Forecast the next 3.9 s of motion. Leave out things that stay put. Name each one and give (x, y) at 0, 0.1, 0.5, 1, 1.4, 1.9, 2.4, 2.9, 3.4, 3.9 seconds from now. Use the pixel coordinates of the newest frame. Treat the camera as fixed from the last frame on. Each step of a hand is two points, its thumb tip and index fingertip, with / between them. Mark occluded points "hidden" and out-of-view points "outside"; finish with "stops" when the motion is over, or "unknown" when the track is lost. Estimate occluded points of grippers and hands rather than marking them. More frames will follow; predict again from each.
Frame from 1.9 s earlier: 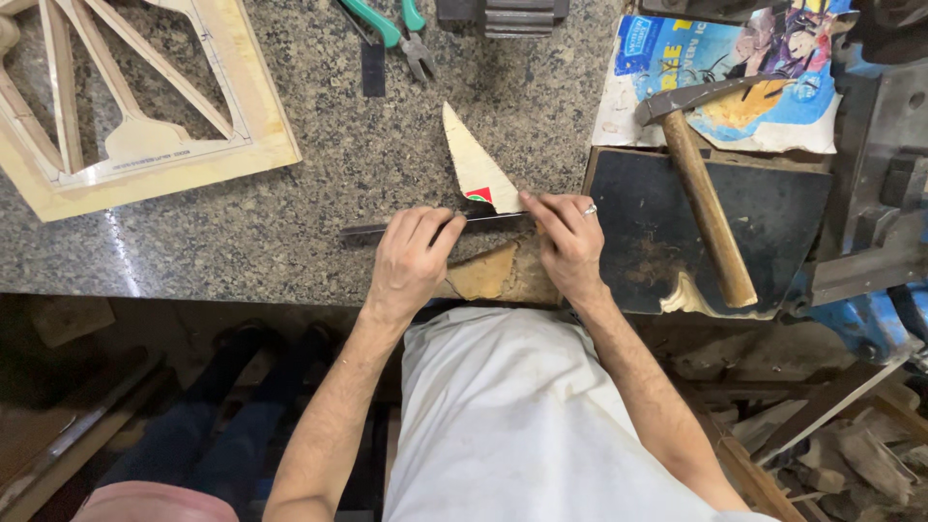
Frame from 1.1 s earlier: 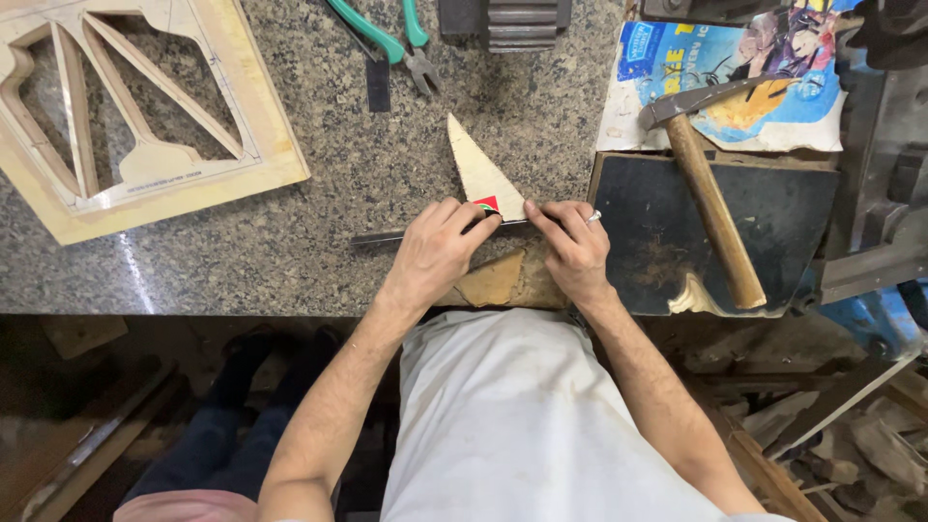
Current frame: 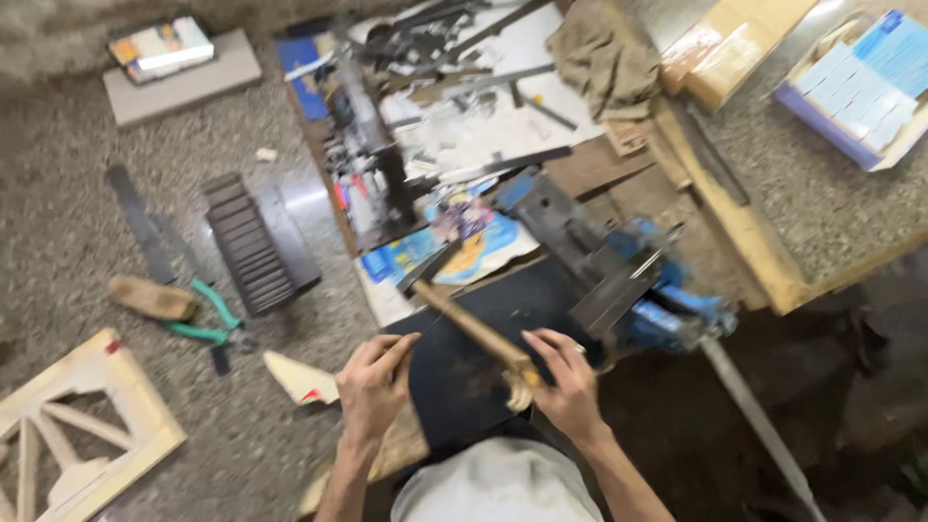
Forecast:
thin dark steel strip: (457, 374) (511, 385) (580, 267) (630, 209) (641, 190) (633, 191) (649, 168) (620, 316) (434, 460) (329, 439)
triangular plywood piece with red sticker: (302, 381) (302, 381) (302, 381) (302, 381) (302, 381) (302, 381) (302, 381) (302, 381) (302, 381) (396, 380)
long steel lever of the blue bending machine: (758, 423) (758, 423) (758, 423) (769, 384) (813, 396) (805, 390) (793, 373) (798, 339) stops
left hand: (411, 357)/(417, 336) (445, 329)/(450, 310) (580, 279)/(586, 260) (637, 211)/(641, 195) (641, 191)/(649, 178) (632, 193)/(642, 180) (657, 177)/(664, 159) (631, 323)/(646, 313) (446, 463)/(452, 444) (352, 448)/(355, 434)
right hand: (520, 371)/(530, 337) (583, 352)/(595, 328) (583, 416)/(565, 381) (817, 431)/(832, 434) (888, 455)/(911, 475) (868, 447)/(887, 460) (864, 452)/(881, 455) (719, 323)/(730, 279) (485, 433)/(472, 429) (405, 393)/(380, 371)

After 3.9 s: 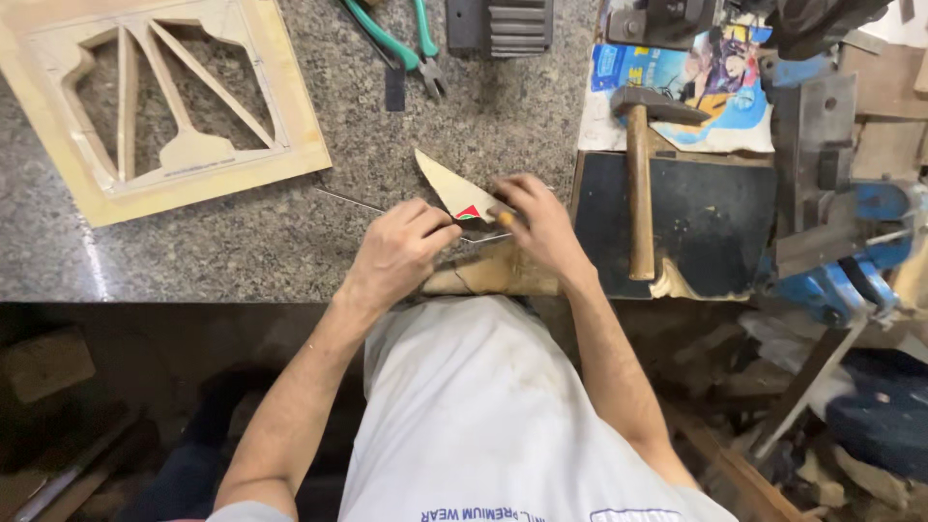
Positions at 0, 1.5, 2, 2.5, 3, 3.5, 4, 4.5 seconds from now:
thin dark steel strip: (420, 223) (308, 274) (515, 185) (633, 183) (639, 174) (657, 225) (674, 207) (637, 78)
triangular plywood piece with red sticker: (460, 193) (510, 190) stops
ribbed steel forming block: (508, 22) (460, 8) (561, 65) stops
flat dark steel bar: outside outside outside outside outside outside outside (367, 113)
left hand: (439, 248)/(453, 237) (348, 249)/(345, 226) (513, 212)/(509, 186) (456, 90)/(451, 72) outside outside outside (385, 157)/(387, 153)
right hand: (504, 223)/(493, 183) (432, 104)/(465, 11) (527, 163)/(526, 143) (638, 193)/(645, 183) (638, 178)/(648, 167) (634, 228)/(640, 219) (638, 204)/(643, 192) (599, 37)/(595, 29)

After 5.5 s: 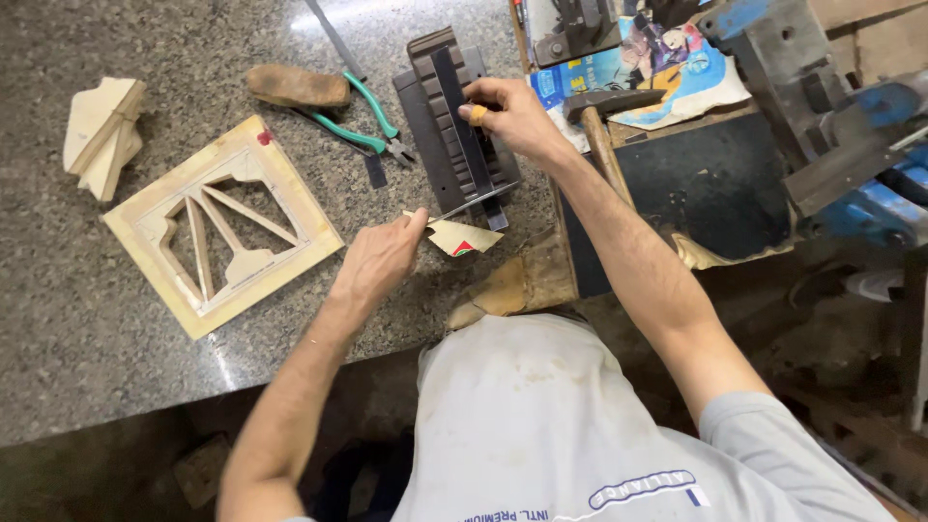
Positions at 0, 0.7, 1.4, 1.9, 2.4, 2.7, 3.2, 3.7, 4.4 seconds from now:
thin dark steel strip: (467, 138) (463, 131) (463, 131) (463, 131) (463, 131) (464, 130) (429, 259) (424, 243) (417, 213)
wooden-handled hammer: (606, 162) (603, 180) (672, 261) (629, 226) stops
flat dark steel bar: (450, 212) (452, 218) (458, 202) (451, 193) (365, 130) (377, 127) (369, 155) stops
left hand: (412, 232)/(414, 223) (412, 234)/(423, 219) (413, 221)/(424, 208) (412, 215)/(419, 202) (367, 159)/(355, 154) (396, 185)/(379, 164) (412, 232)/(418, 223) (443, 249)/(446, 239) (439, 253)/(446, 241)
right hand: (463, 106)/(461, 98) (603, 227)/(612, 189) (623, 325)/(678, 295) (625, 296)/(649, 243) (553, 239)/(555, 202) (533, 218)/(507, 198) (495, 261)/(494, 216) (491, 290)/(472, 269) (490, 266)/(479, 253)

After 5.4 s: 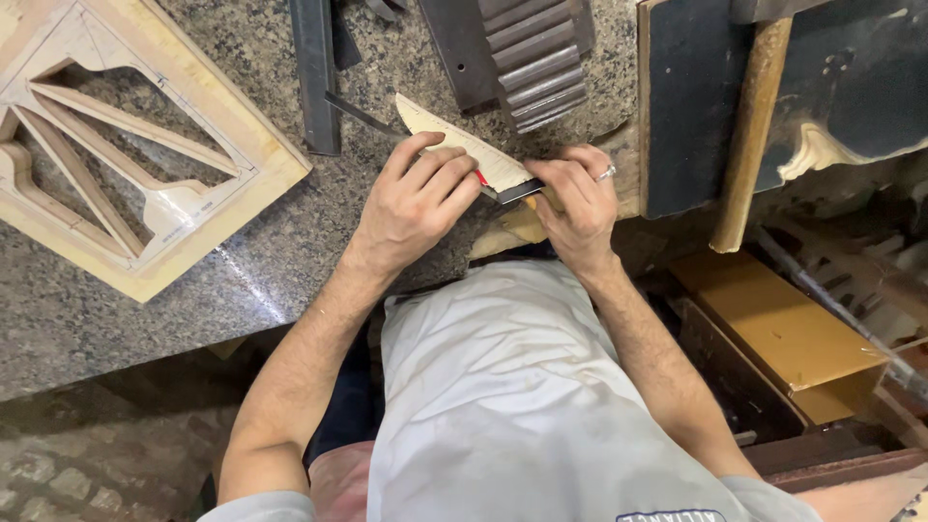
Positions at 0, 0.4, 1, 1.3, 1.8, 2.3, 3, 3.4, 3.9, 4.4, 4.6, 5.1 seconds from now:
thin dark steel strip: (435, 160) (447, 156) (445, 155) (446, 155) (447, 159) (448, 175) outside outside outside outside outside outside
triangular plywood piece with red sticker: (464, 148) (468, 150) (465, 149) (463, 150) (462, 152) (460, 153) (441, 147) stops
long steel lever of the blue bending machine: outside outside outside outside outside outside outside outside (920, 284) (904, 268) (910, 272) (908, 261)
left hand: (466, 189)/(468, 177) (469, 191)/(471, 180) (468, 193)/(470, 178) (467, 193)/(471, 176) (468, 190)/(472, 176) (470, 195)/(475, 179) (823, 238)/(913, 216) outside outside outside outside outside
right hand: (538, 193)/(533, 164) (543, 191)/(531, 170) (543, 192)/(528, 171) (538, 191)/(527, 171) (543, 190)/(530, 170) (542, 194)/(530, 178) outside outside outside (924, 326)/outside outside (927, 327)/outside

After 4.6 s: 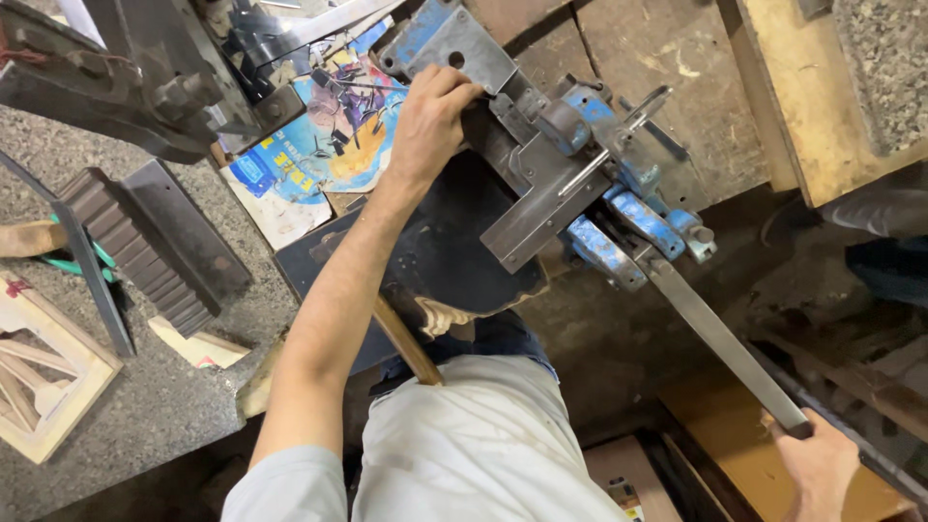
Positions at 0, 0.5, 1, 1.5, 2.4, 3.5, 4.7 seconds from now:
thin dark steel strip: (413, 90) (429, 91) (427, 93) (437, 104) (296, 334) (175, 383) (182, 375)
triangular plywood piece with red sticker: (199, 347) (199, 347) (199, 347) (199, 347) (199, 347) (211, 362) (215, 363)
long steel lever of the blue bending machine: (728, 345) (719, 335) (719, 334) (718, 338) (683, 329) stops
left hand: (460, 103)/(479, 89) (459, 96)/(479, 84) (454, 97)/(476, 84) (443, 102)/(468, 91) (300, 334)/(286, 319) (183, 406)/(175, 393) (193, 401)/(187, 387)
right hand: (764, 410)/(791, 414) (759, 403)/(781, 402) (761, 408)/(777, 408) (754, 409)/(774, 408) (351, 378)/(348, 343) (242, 386)/(203, 363) (241, 370)/(212, 365)

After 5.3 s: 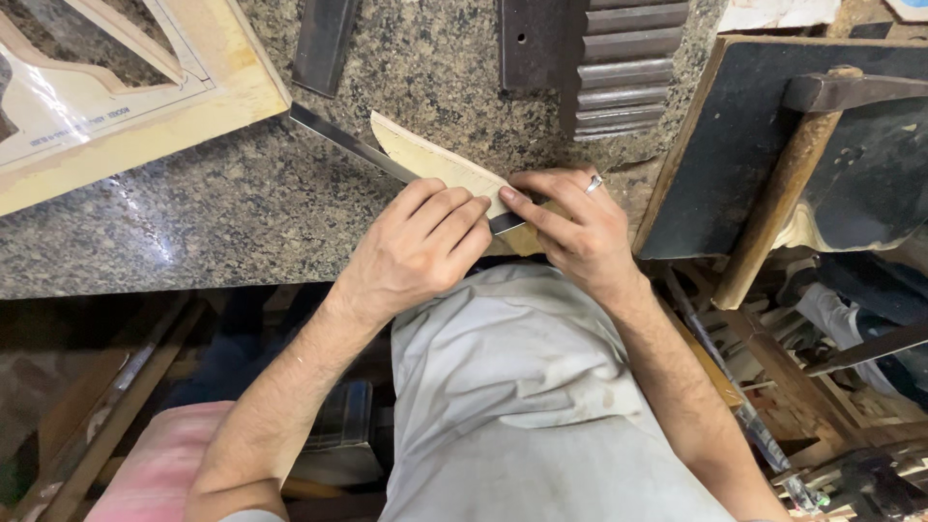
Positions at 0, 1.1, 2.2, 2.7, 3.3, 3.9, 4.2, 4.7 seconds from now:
thin dark steel strip: (413, 177) (417, 178) (412, 172) (424, 187) (432, 199) (430, 176) (421, 182) (431, 187)
triangular plywood piece with red sticker: (442, 167) (461, 174) (450, 168) (464, 175) (458, 174) (466, 165) (461, 167) (458, 168)
left hand: (469, 237)/(474, 219) (469, 227)/(470, 216) (470, 228)/(467, 220) (468, 233)/(467, 225) (467, 231)/(468, 222) (450, 215)/(469, 205) stops
right hand: (533, 216)/(505, 191) (547, 210)/(557, 165) (532, 233)/(517, 199) (532, 96)/(549, 49) outside outside outside (657, 146)/(678, 114)

